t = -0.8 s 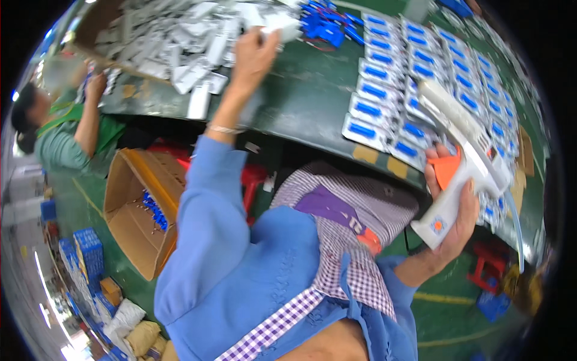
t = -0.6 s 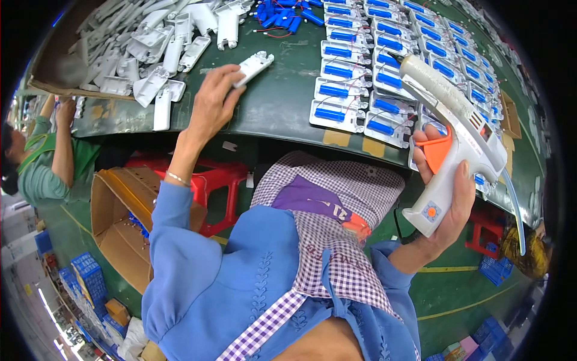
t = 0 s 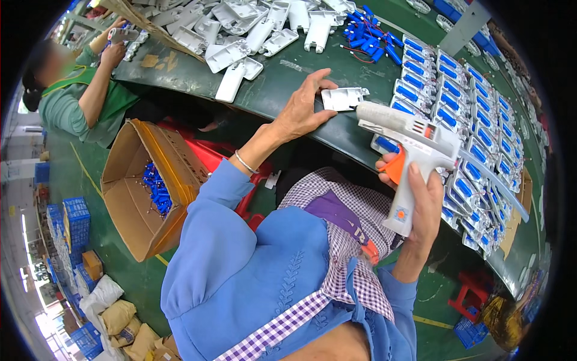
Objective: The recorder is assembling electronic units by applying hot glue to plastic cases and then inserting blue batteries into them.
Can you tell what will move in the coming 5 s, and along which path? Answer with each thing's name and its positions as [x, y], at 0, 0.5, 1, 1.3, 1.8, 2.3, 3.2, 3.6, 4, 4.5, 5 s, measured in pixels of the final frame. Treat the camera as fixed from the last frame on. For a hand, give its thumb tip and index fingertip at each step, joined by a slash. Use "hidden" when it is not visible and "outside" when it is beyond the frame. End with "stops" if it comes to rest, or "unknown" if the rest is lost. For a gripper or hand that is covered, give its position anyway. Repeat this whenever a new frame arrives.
white hot glue gun with orange trigger: [417, 144] [398, 130] [409, 137] [416, 141] [421, 147] hidden hidden [419, 143] [424, 150] [426, 155] [422, 150]
blue battery with wire lead: hidden hidden hidden hidden [367, 57] [293, 80] [282, 89] [286, 87] [326, 84] [342, 101] [343, 101]
left hand: [334, 113]/[327, 70] [332, 114]/[329, 73] [333, 115]/[332, 75] [355, 65]/[358, 56] [373, 46]/[366, 44] [309, 81]/[303, 70] [281, 98]/[269, 95] [286, 91]/[276, 85] [321, 88]/[315, 82] [338, 101]/[336, 94] [338, 100]/[336, 94]
right hand: [416, 163]/[405, 148] [391, 147]/[383, 139] [403, 151]/[394, 142] [414, 155]/[401, 141] [416, 163]/[404, 148] unknown

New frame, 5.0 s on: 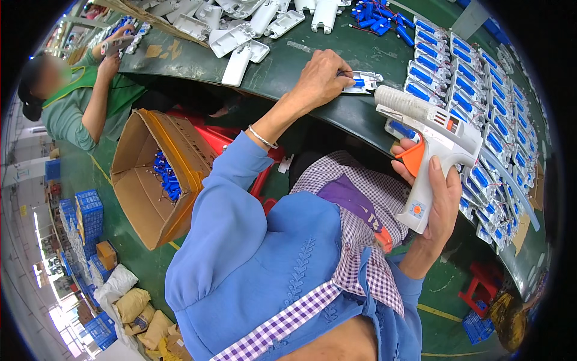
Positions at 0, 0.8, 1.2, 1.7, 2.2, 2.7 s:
white hot glue gun with orange trigger: [439, 135] [429, 108] [432, 115] [442, 124] [510, 173] [511, 197]
white plastic case: [361, 83] [361, 83] [361, 83] [358, 82] [431, 120] [459, 155]
blue battery with wire lead: [355, 83] [357, 84] [356, 82] [348, 81] [412, 110] [451, 149]
left hand: [350, 81]/[347, 76] [352, 80]/[348, 74] [352, 80]/[348, 75] [351, 92]/[342, 54] [412, 125]/[418, 85] [444, 156]/[457, 130]
right hand: [436, 155]/[424, 136] [425, 124]/[414, 116] [426, 135]/[416, 124] [442, 141]/[426, 123] [511, 211]/[501, 170] [508, 227]/[502, 191]

